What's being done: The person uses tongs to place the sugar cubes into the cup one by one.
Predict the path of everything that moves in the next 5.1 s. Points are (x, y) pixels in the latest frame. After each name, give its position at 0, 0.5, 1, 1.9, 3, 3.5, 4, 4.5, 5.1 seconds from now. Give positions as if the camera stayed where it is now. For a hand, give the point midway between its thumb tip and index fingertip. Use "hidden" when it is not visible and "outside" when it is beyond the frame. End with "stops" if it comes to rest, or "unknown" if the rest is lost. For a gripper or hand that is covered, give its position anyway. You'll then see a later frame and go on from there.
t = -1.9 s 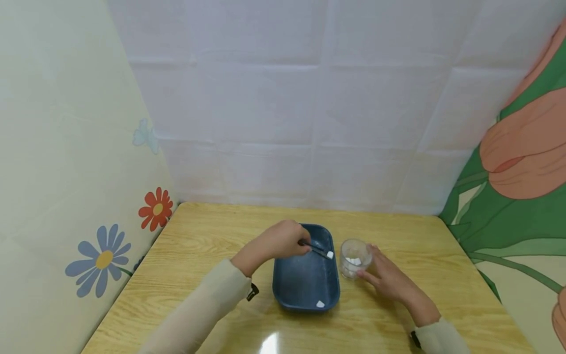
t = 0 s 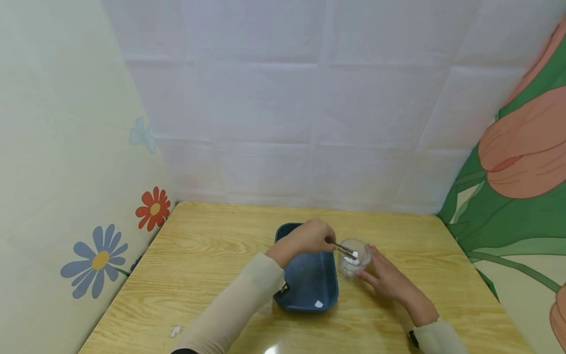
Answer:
black tongs: (341, 249) (347, 252) (346, 254) (338, 248) (307, 264) (303, 274) (302, 279) (306, 289) (306, 292)
left hand: (339, 252) (344, 256) (344, 258) (334, 252) (304, 268) (299, 277) (298, 282) (300, 291) (302, 295)

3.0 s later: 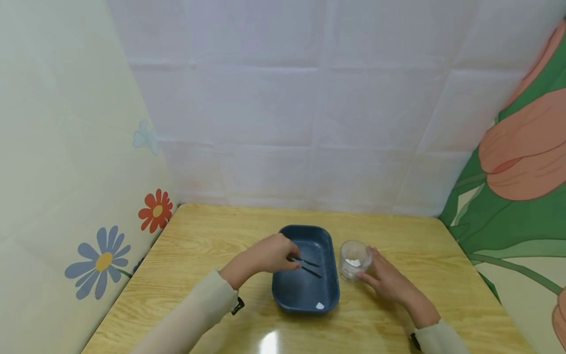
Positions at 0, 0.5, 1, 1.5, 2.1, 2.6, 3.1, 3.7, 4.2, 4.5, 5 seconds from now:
black tongs: (306, 265) (302, 276) (301, 281) (304, 291) (305, 294) (304, 295) (305, 295) (306, 292) (306, 281) (306, 277) (309, 267)
white sugar cube: (320, 306) (320, 306) (320, 306) (320, 306) (320, 306) (319, 306) (319, 306) (320, 301) (320, 290) (320, 285) (323, 274)
left hand: (303, 270) (298, 279) (297, 284) (299, 293) (300, 297) (302, 299) (302, 301) (304, 297) (302, 286) (303, 281) (306, 271)

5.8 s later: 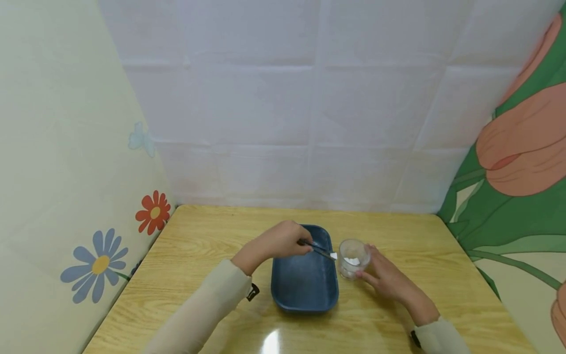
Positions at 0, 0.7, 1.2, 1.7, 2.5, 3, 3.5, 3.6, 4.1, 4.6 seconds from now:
black tongs: (318, 250) (330, 244) (338, 245) (341, 248) (347, 254) (347, 253) (342, 244) (340, 242) (319, 229) (281, 219)
white sugar cube: (333, 256) (343, 248) (351, 251) (354, 254) (356, 260) (357, 261) (355, 262) (355, 262) hidden hidden
left hand: (315, 253) (325, 247) (336, 248) (339, 251) (342, 255) (342, 256) (340, 246) (337, 244) (315, 235) (273, 233)

